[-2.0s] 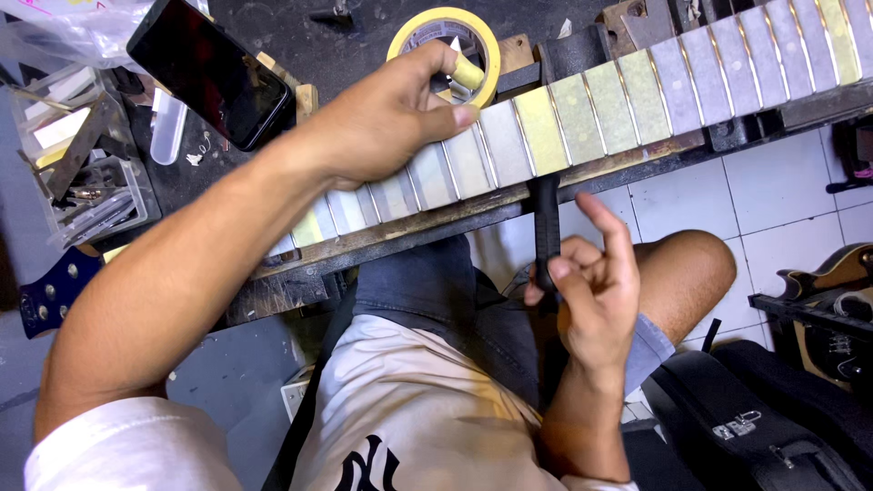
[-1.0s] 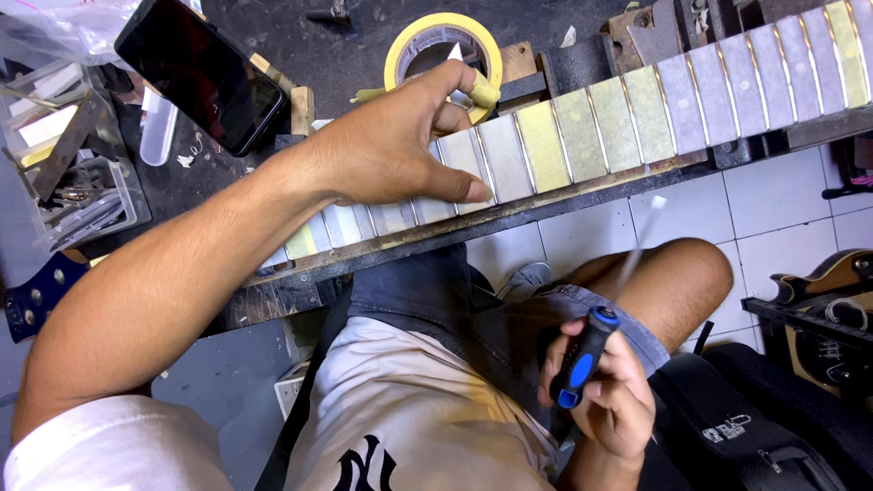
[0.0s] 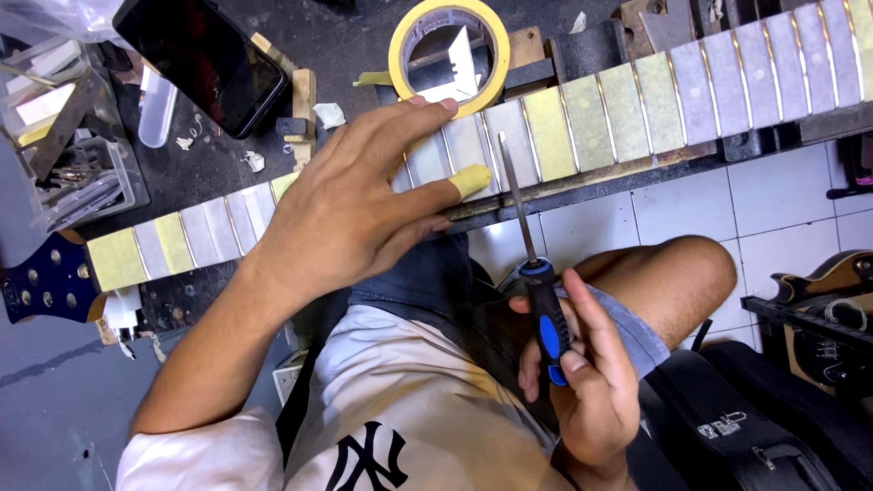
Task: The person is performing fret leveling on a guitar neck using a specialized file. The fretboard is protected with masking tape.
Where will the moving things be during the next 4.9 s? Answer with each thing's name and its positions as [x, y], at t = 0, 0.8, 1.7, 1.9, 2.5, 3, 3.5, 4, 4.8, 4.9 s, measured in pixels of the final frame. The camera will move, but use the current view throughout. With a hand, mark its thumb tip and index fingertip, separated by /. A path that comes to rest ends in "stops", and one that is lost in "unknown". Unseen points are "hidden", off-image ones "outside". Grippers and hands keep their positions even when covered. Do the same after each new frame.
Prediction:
fret file with black and blue handle: [533, 262] [518, 258] [524, 282] [518, 247] [514, 228] [529, 269] [535, 281] [519, 242] [532, 303] [521, 277]
left hand: [453, 217]/[453, 191] [407, 210]/[478, 201] [421, 205]/[464, 193] [431, 204]/[466, 202] [445, 202]/[454, 175] [447, 197]/[448, 191] [458, 205]/[457, 170] [460, 203]/[454, 170] [448, 203]/[465, 208] [452, 207]/[463, 210]
right hand: [566, 350]/[573, 274] [527, 323]/[537, 268] [539, 345]/[549, 285] [522, 311]/[536, 252] [526, 295]/[538, 226] [555, 334]/[549, 266] [562, 347]/[559, 271] [542, 313]/[549, 239] [549, 365]/[554, 307] [534, 335]/[535, 275]

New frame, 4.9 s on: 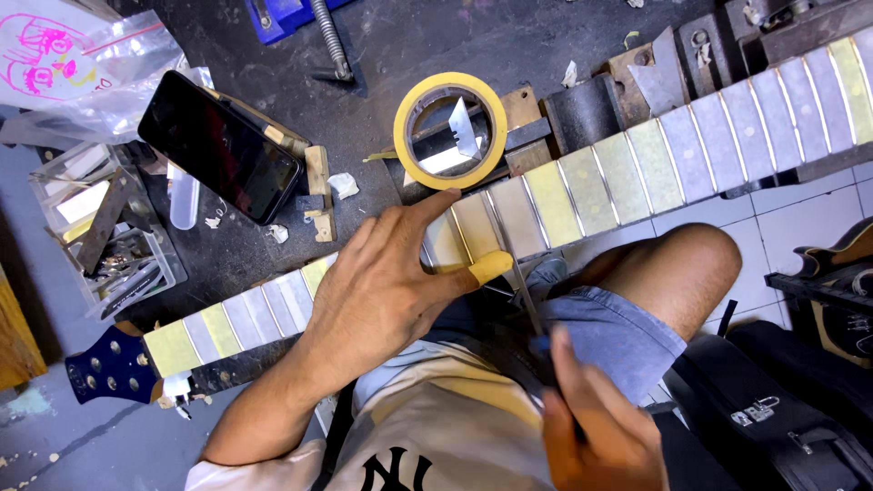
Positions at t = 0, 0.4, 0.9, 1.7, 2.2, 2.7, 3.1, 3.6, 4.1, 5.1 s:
fret file with black and blue handle: [539, 336] [552, 354] [544, 337] [555, 300] [545, 362] [550, 357] [547, 362] [529, 302] [524, 289] [554, 359]
left hand: [469, 285]/[478, 283] [463, 274]/[481, 276] [466, 277]/[478, 270] [462, 279]/[477, 272] [462, 276]/[483, 266] [452, 273]/[481, 265] [459, 279]/[477, 268] [463, 273]/[477, 268] [457, 271]/[470, 259] [452, 273]/[471, 262]
right hand: [558, 390]/[553, 336] [576, 410]/[575, 355] [559, 391]/[566, 337] [573, 369]/[582, 306] [560, 410]/[562, 358] [564, 410]/[571, 360] [560, 406]/[557, 372] [538, 356]/[539, 304] [538, 346]/[537, 289] [575, 416]/[572, 358]

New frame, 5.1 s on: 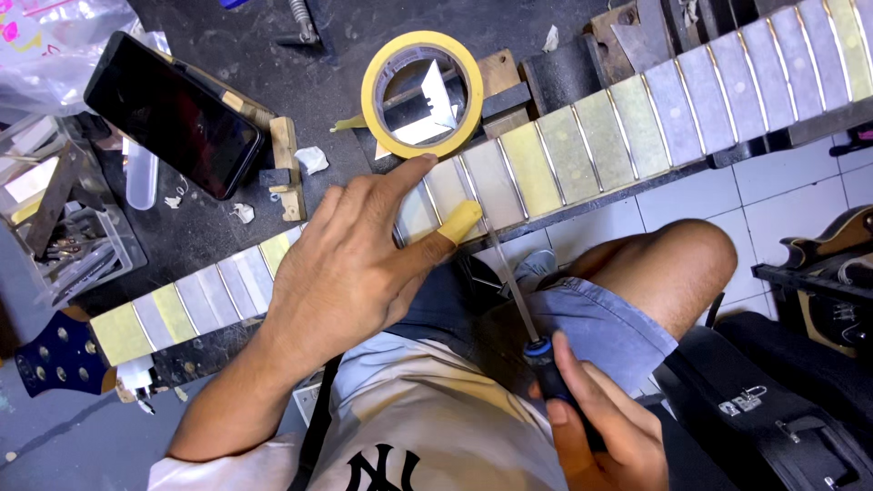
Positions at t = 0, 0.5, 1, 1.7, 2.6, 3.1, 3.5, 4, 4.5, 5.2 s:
fret file with black and blue handle: [535, 340] [553, 296] [525, 336] [495, 273] [519, 310] [493, 243] [491, 235] [498, 256] [506, 292] [488, 245]
left hand: [427, 250]/[446, 237] [444, 254]/[430, 235] [426, 252]/[461, 235] [427, 261]/[436, 254] [404, 255]/[459, 230] [412, 254]/[449, 232] [411, 252]/[453, 222] [426, 242]/[459, 213] [435, 250]/[441, 226] [434, 249]/[440, 220]
right hand: [557, 400]/[554, 338] [572, 356]/[574, 303] [532, 388]/[519, 350] [500, 347]/[482, 275] [525, 384]/[520, 321] [496, 323]/[496, 242] [494, 315]/[499, 231] [506, 327]/[507, 250] [523, 353]/[516, 295] [490, 337]/[487, 256]

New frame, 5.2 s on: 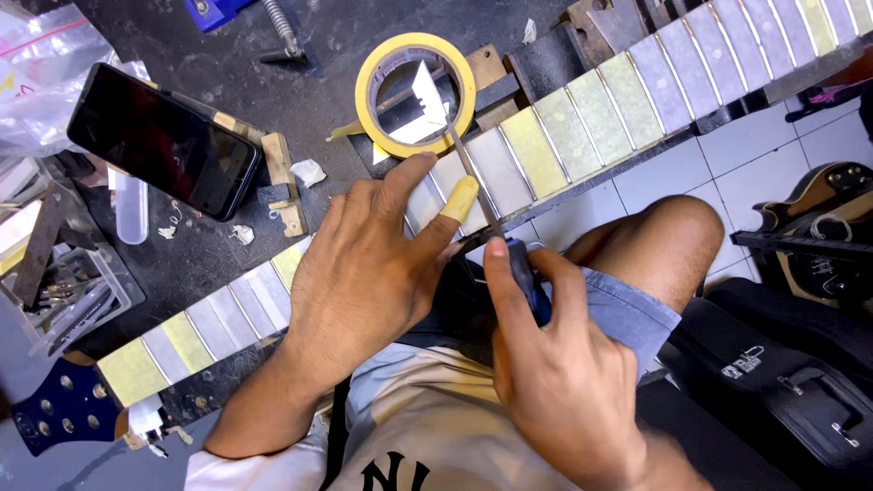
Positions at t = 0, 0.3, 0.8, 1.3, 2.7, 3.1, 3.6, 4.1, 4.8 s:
fret file with black and blue handle: [496, 235] [513, 262] [536, 271] [511, 222] [502, 215] [534, 277] [520, 235] [536, 267] [546, 292]
left hand: [446, 244]/[448, 215] [444, 242]/[449, 214] [447, 247]/[466, 206] [445, 242]/[464, 213] [447, 245]/[454, 221] [431, 250]/[472, 232] [445, 244]/[473, 233] [451, 250]/[472, 239] [452, 245]/[447, 247]
right hand: [510, 326]/[498, 246] [532, 353]/[515, 274] [586, 324]/[574, 267] [534, 272]/[525, 212] [527, 274]/[516, 201] [561, 333]/[555, 279] [546, 288]/[544, 224] [568, 321]/[565, 263] [571, 352]/[577, 295]

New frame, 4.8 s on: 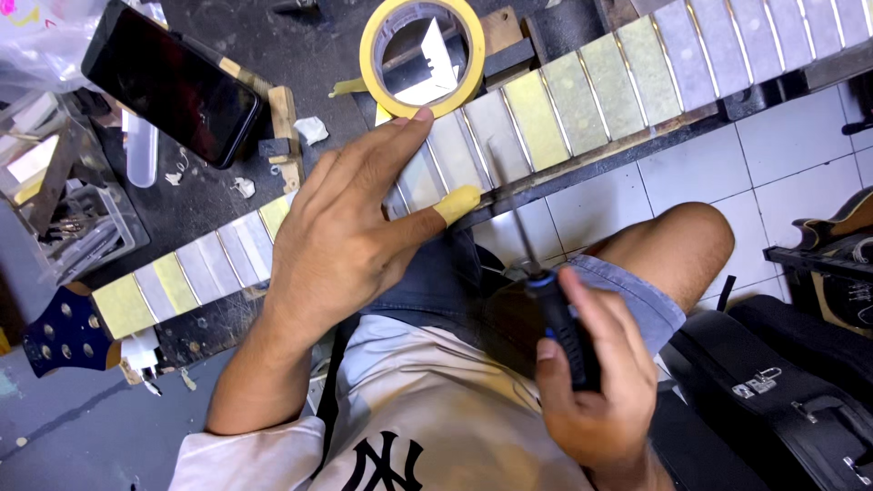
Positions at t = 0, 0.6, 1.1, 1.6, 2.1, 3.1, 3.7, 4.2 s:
fret file with black and blue handle: [536, 273] [515, 255] [526, 291] [743, 289] [502, 376] [419, 317] [521, 273] [499, 308]
left hand: [442, 212]/[438, 215] [441, 213]/[468, 195] [431, 213]/[453, 200] [447, 213]/[436, 163] [445, 219]/[467, 188] [441, 210]/[461, 192] [403, 233]/[409, 218] [394, 222]/[417, 215]
right hand: [555, 337]/[568, 278] [511, 336]/[506, 260] [532, 361]/[520, 297] [684, 346]/[801, 303] outside/[495, 458] [463, 452]/[420, 350] [528, 339]/[549, 272] [519, 369]/[515, 315]

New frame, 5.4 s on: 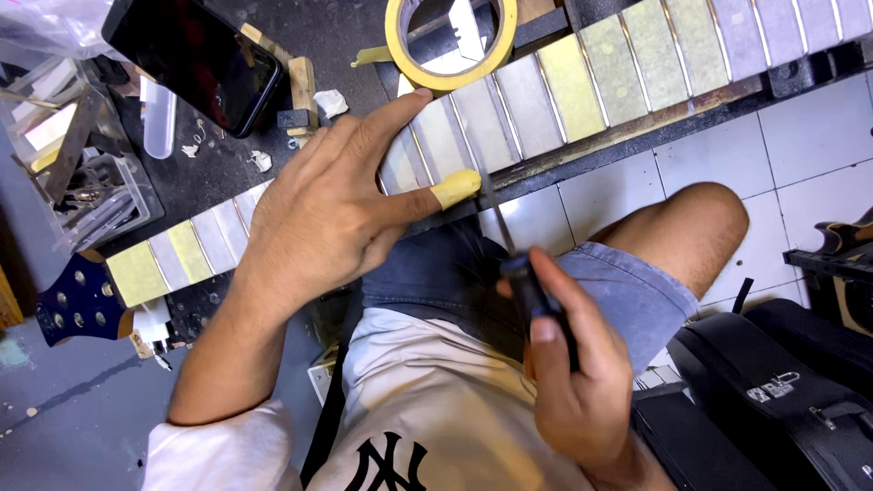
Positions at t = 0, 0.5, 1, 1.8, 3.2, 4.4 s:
fret file with black and blue handle: [513, 258] [504, 245] [522, 287] [524, 278] [521, 273] [510, 273]
left hand: [418, 197]/[451, 192] [418, 189]/[433, 186] [404, 197]/[437, 177] [410, 200]/[434, 188] [430, 193]/[440, 181] [424, 204]/[418, 201]
right hand: [546, 317]/[540, 257] [522, 313]/[519, 251] [550, 357]/[526, 290] [555, 338]/[534, 280] [525, 348]/[543, 276] [522, 334]/[532, 283]

